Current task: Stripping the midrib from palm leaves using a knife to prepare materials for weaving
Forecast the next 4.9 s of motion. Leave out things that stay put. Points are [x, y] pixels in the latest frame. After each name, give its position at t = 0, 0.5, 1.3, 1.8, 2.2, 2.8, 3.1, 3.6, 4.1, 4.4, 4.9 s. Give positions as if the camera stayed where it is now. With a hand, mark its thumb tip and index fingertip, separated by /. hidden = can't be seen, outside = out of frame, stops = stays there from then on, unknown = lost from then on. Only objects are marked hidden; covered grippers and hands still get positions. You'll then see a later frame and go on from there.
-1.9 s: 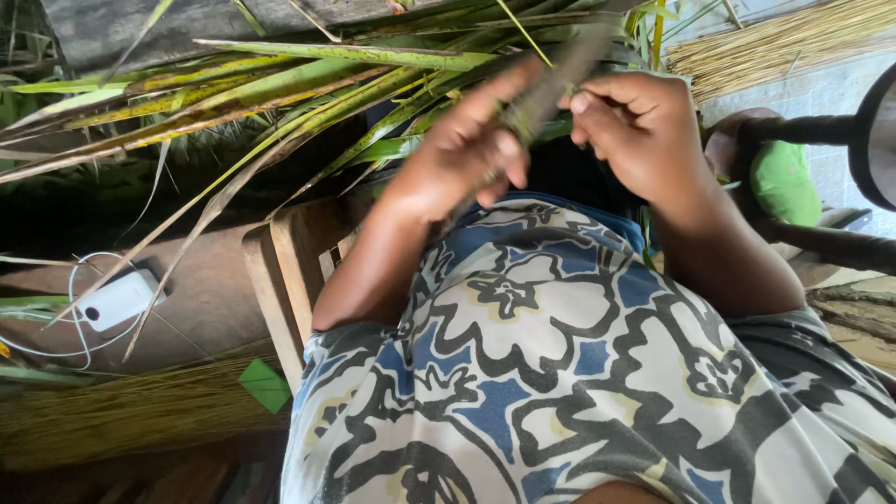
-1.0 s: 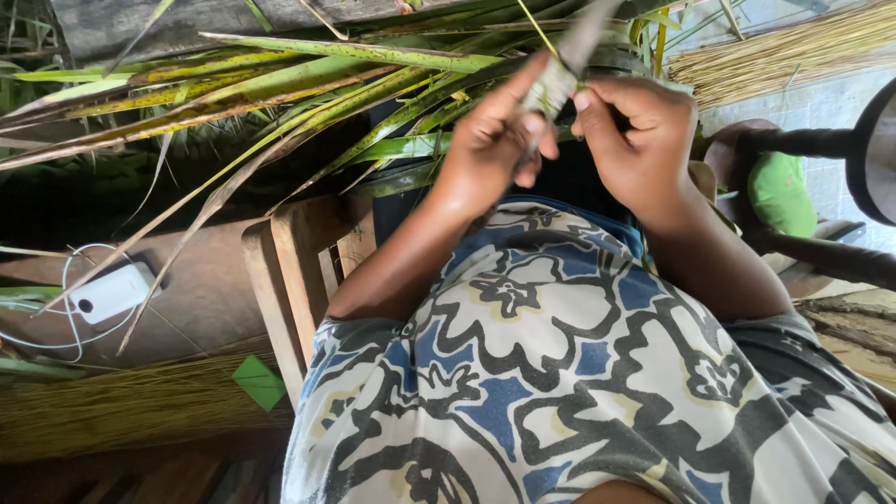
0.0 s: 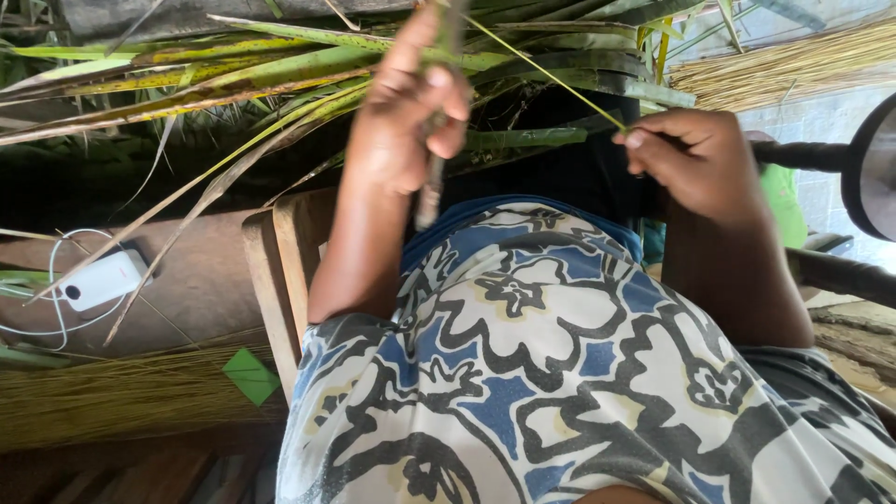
knife: [444, 91] [245, 93] [582, 111] [602, 145] [593, 122] [581, 121] [577, 116] [540, 100] [547, 103] [574, 117] [577, 113]
thin green palm leaf midrib: [553, 78] [758, 210] [538, 44] [550, 74] [556, 57] [557, 48] [546, 42] [545, 41] [536, 44] [552, 43] [554, 41]
left hand: [445, 84]/[438, 12] [207, 56]/outside [561, 138]/[579, 75] [563, 169]/[600, 117] [556, 150]/[584, 93] [562, 153]/[575, 80] [564, 144]/[578, 83] [539, 118]/[536, 53] [544, 125]/[556, 63] [563, 141]/[573, 75] [565, 133]/[575, 72]
right hand: [630, 139]/[618, 139] [881, 35]/[861, 36] [602, 107]/[591, 105] [627, 115]/[614, 117] [604, 124]/[591, 128] [601, 87]/[596, 107] [603, 75]/[605, 75] [591, 102]/[583, 100] [597, 101]/[588, 93] [602, 81]/[588, 84] [602, 80]/[595, 96]

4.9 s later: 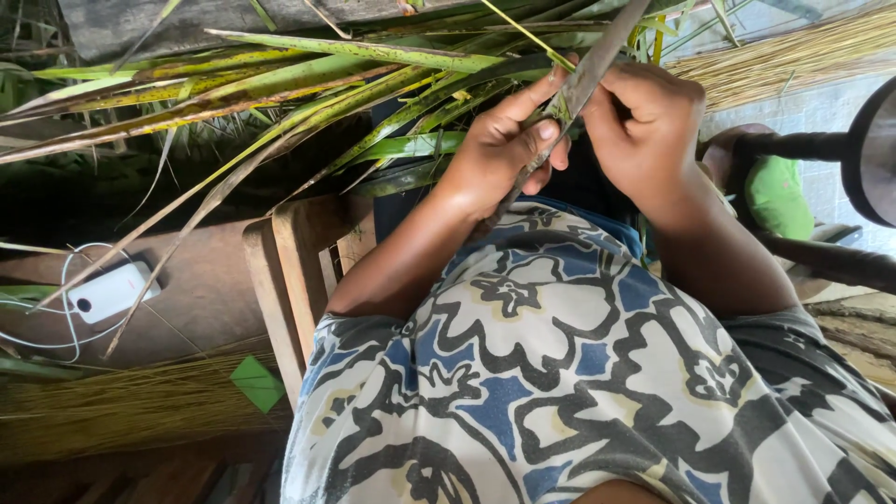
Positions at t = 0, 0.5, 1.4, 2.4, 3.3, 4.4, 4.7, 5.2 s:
knife: [563, 109] [521, 84] [566, 135] [547, 105] [475, 74] [302, 67] [553, 95] [569, 97]
thin green palm leaf midrib: [535, 39] [555, 59] [533, 65] [529, 45] [548, 84] [736, 238] [582, 10] [551, 28]
left hand: [552, 129]/[559, 69] [515, 106]/[513, 42] [539, 156]/[565, 105] [531, 133]/[547, 70] [471, 97]/[471, 28] [308, 47]/outside [545, 120]/[554, 33] [555, 123]/[570, 61]
right hand: [583, 75]/[578, 90] [590, 86]/[581, 94] [587, 114]/[588, 140] [584, 109]/[573, 119] [620, 148]/[608, 151] [801, 104]/[818, 71] [605, 47]/[598, 49] [590, 64]/[583, 79]

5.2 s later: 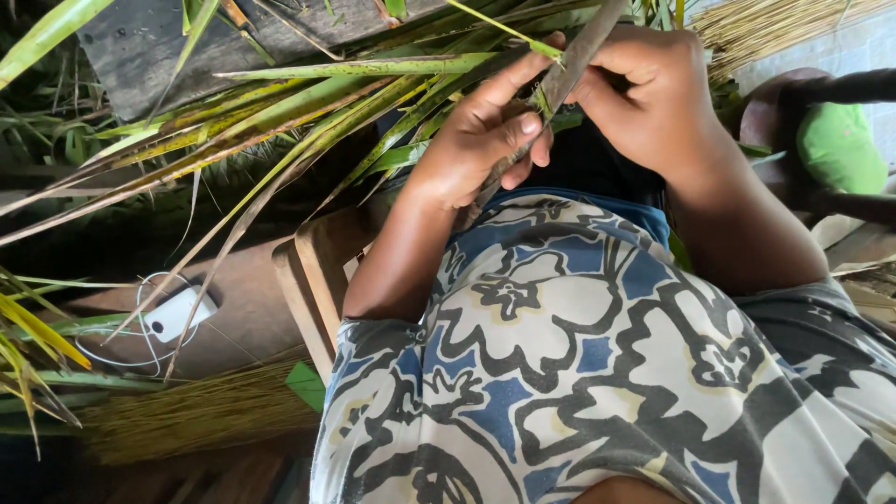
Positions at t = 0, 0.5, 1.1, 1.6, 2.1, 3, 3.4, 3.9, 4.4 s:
knife: [550, 95] [548, 95] [536, 92] [539, 95] [558, 126] [564, 87] [585, 108] [599, 134] [551, 75]
thin green palm leaf midrib: [515, 32] [524, 28] [508, 32] [509, 33] [487, 57] outside outside outside outside
left hand: [538, 124]/[547, 57] [542, 107]/[544, 43] [529, 123]/[527, 51] [533, 132]/[540, 53] [529, 157]/[550, 100] [546, 121]/[560, 60] [567, 139]/[587, 71] [566, 160]/[594, 102] [542, 109]/[550, 40]
right hand: [561, 63]/[557, 77] [576, 47]/[582, 66] [565, 66]/[553, 55] [557, 78]/[549, 100] [572, 103]/[583, 140] [595, 98]/[579, 85] [597, 99]/[582, 111] [609, 109]/[616, 132] [609, 82]/[593, 107]

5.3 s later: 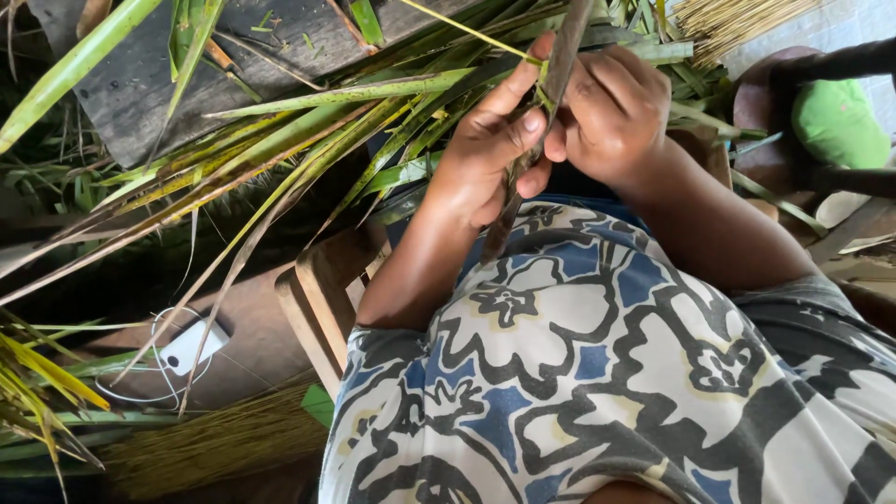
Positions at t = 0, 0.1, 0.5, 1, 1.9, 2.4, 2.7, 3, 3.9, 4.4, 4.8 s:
knife: [547, 98] [549, 94] [515, 69] [523, 91] [542, 100] [542, 103] [552, 112] [562, 127] [552, 104] [555, 109] [552, 91]
thin green palm leaf midrib: [483, 36] [476, 35] [474, 22] [401, 1] [446, 4] [458, 10] [475, 21] [478, 30] [475, 23] [451, 28] [482, 20]
left hand: [540, 121]/[540, 44] [543, 114]/[541, 42] [515, 101]/[503, 40] [518, 113]/[523, 48] [536, 118]/[534, 62] [539, 126]/[543, 50] [539, 139]/[552, 69] [548, 151]/[570, 75] [546, 128]/[555, 57] [547, 131]/[559, 62] [545, 112]/[544, 49]
right hand: [541, 142]/[555, 63] [551, 154]/[587, 115] [549, 77]/[546, 95] [559, 89]/[545, 88] [563, 79]/[564, 102] [558, 89]/[554, 88] [569, 94]/[549, 102] [592, 114]/[579, 136] [570, 85]/[561, 88] [567, 81]/[565, 55] [571, 77]/[579, 114]

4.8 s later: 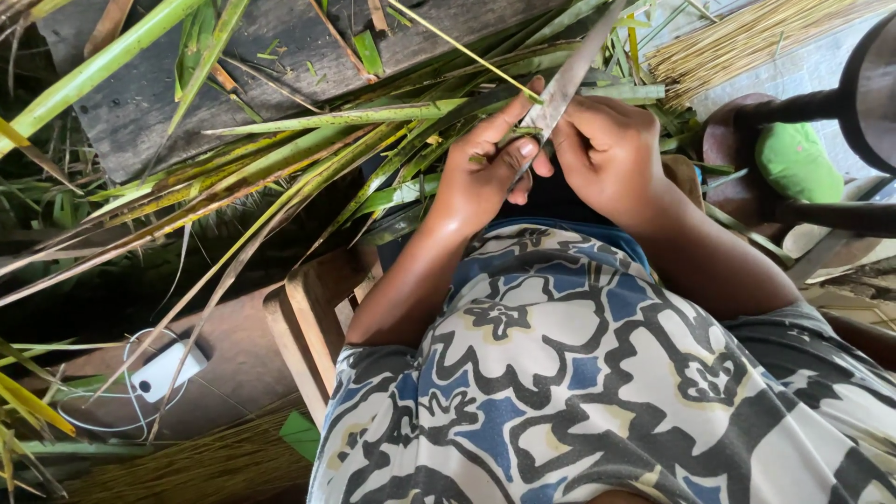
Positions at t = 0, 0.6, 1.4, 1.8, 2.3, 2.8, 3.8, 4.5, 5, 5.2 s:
knife: [540, 123] [540, 137] [550, 149] [543, 139] [514, 126] [525, 141] [523, 122] [527, 145] [532, 148] [529, 134]
thin green palm leaf midrib: [479, 59] [481, 62] [474, 52] [448, 49] [357, 66] [437, 54] [455, 62] [444, 73] [464, 68] [458, 49]
left hand: [534, 141]/[534, 86] [535, 160]/[542, 97] [539, 176]/[550, 117] [535, 169]/[535, 97] [504, 158]/[507, 107] [520, 164]/[518, 106] [519, 141]/[512, 87] [523, 166]/[529, 103] [523, 173]/[533, 116] [518, 158]/[520, 100]
right hand: [558, 110]/[565, 144] [550, 118]/[536, 110] [573, 135]/[566, 155] [552, 134]/[543, 140] [532, 140]/[521, 147] [533, 119]/[535, 141] [536, 105]/[530, 108] [533, 119]/[524, 137] [541, 133]/[549, 164] [543, 130]/[543, 152]

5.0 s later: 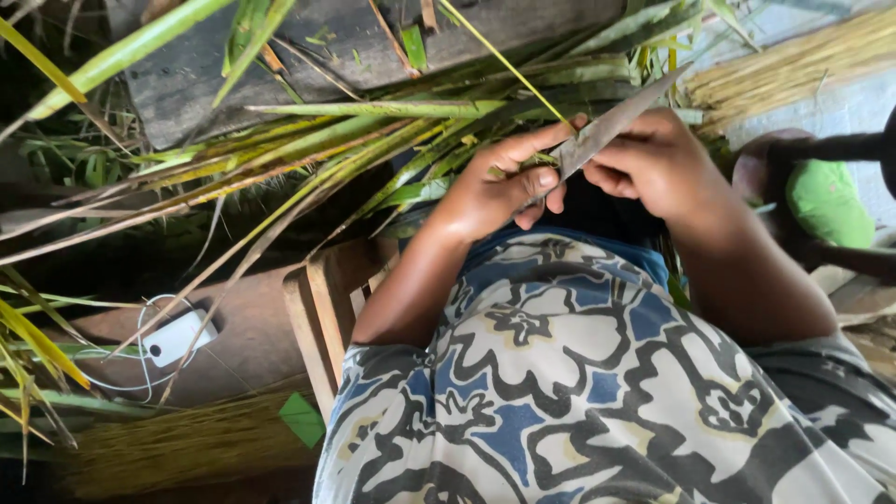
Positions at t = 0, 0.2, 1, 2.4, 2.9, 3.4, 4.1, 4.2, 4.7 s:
knife: [571, 157] [569, 143] [565, 148] [520, 131] [571, 143] [559, 127] [548, 137] [536, 128] [561, 140]
thin green palm leaf midrib: [515, 71] [510, 51] [484, 53] [544, 81] [506, 77] [527, 71] [526, 74] [512, 70] [495, 75]
left hand: [559, 181]/[577, 126] [555, 165]/[564, 108] [552, 170]/[564, 112] [515, 143]/[522, 90] [560, 164]/[568, 114] [552, 147]/[550, 95] [546, 148]/[556, 99] [538, 140]/[547, 86] [551, 160]/[567, 115]
right hand: [583, 144]/[587, 175] [584, 140]/[582, 163] [581, 134]/[565, 140] [583, 141]/[568, 161] [589, 119]/[588, 117] [576, 127]/[562, 132] [575, 146]/[558, 131] [577, 138]/[571, 135] [578, 121]/[567, 127]

